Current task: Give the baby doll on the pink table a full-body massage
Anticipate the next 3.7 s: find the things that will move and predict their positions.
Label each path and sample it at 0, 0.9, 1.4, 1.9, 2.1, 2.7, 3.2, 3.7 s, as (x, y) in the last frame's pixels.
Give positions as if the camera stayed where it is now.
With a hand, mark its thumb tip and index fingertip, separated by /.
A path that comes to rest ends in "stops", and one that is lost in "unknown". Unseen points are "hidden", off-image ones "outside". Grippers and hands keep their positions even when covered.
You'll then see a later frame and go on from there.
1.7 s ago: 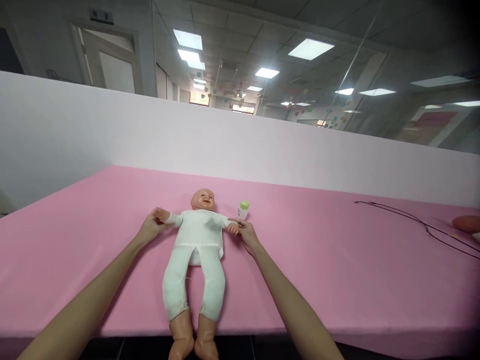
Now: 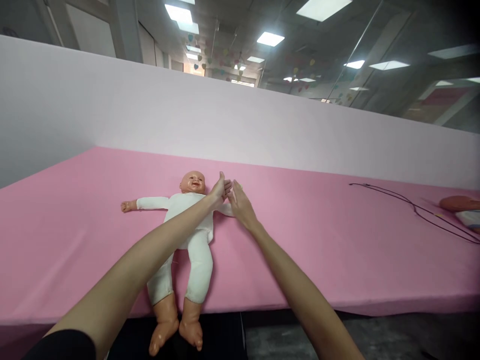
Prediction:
right hand: (224, 194)/(228, 180) (145, 250)/(173, 199) (157, 243)/(176, 201) unknown

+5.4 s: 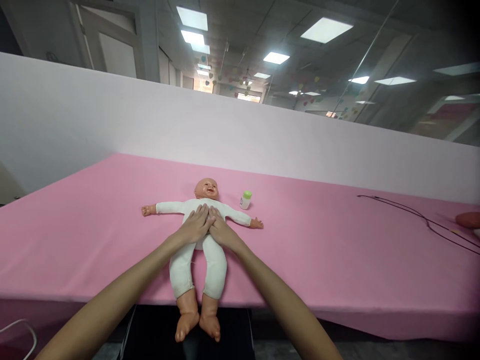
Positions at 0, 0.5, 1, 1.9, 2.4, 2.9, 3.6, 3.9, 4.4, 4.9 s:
left hand: (214, 217)/(209, 206) (195, 221)/(189, 210) (207, 209)/(199, 200) (190, 339)/(192, 311) (161, 283)/(167, 277) (188, 225)/(187, 218) (182, 235)/(179, 226) (183, 235)/(180, 226) (169, 263)/(166, 253) (176, 257)/(174, 246)
right hand: (206, 219)/(205, 206) (212, 222)/(217, 210) (208, 211)/(211, 201) (251, 211)/(259, 217) (249, 199)/(249, 208) (221, 201)/(226, 210) (224, 208)/(221, 208) (231, 201)/(229, 201) (239, 197)/(238, 197) (245, 196)/(244, 201)

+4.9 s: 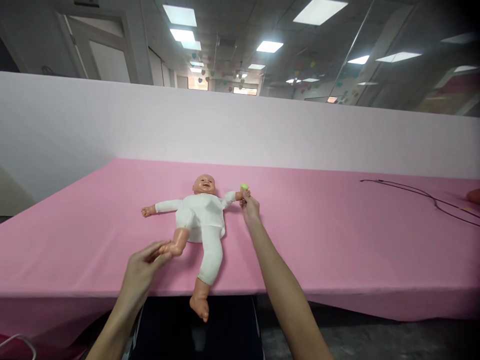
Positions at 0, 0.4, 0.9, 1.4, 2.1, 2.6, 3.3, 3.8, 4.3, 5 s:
left hand: (174, 251)/(173, 242) (171, 257)/(172, 249) (175, 266)/(176, 257) (189, 227)/(190, 222) (186, 247)/(187, 239) (180, 282)/(183, 275) (189, 221)/(190, 215) (177, 264)/(181, 255) (176, 266)/(179, 261) (181, 251)/(184, 244)
right hand: (241, 189)/(240, 194) (234, 191)/(233, 193) (240, 190)/(240, 198) (219, 200)/(221, 208) (227, 195)/(225, 199) (245, 191)/(244, 201) (231, 193)/(229, 200) (236, 191)/(233, 197) (250, 190)/(246, 199) (245, 190)/(241, 199)

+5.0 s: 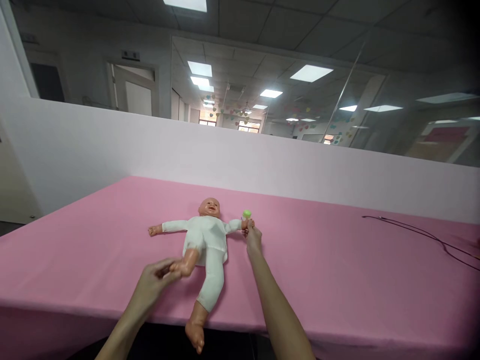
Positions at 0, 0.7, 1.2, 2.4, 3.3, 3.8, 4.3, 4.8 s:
left hand: (184, 272)/(185, 266) (195, 246)/(196, 240) (183, 339)/(185, 327) unknown
right hand: (247, 216)/(242, 225) (231, 220)/(230, 226) (251, 229)/(251, 233) (243, 293)/(243, 276) (219, 316)/(217, 293) (222, 328)/(219, 304) (215, 242)/(212, 238) (216, 321)/(209, 299)

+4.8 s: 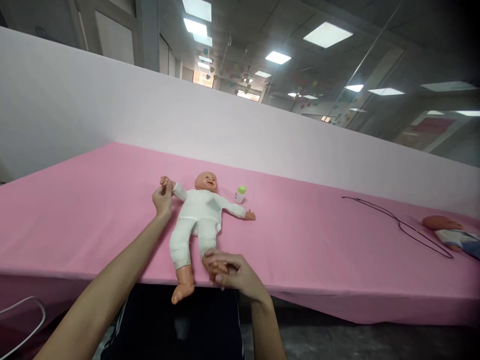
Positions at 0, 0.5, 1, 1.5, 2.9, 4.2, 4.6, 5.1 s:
left hand: (170, 181)/(173, 189) (177, 185)/(178, 195) (199, 200)/(197, 199) unknown
right hand: (214, 285)/(207, 266) (218, 256)/(213, 248) (207, 218)/(205, 215) (211, 264)/(205, 252) (216, 251)/(211, 245) (224, 245)/(217, 236) (218, 241)/(214, 234) (214, 234)/(210, 225)

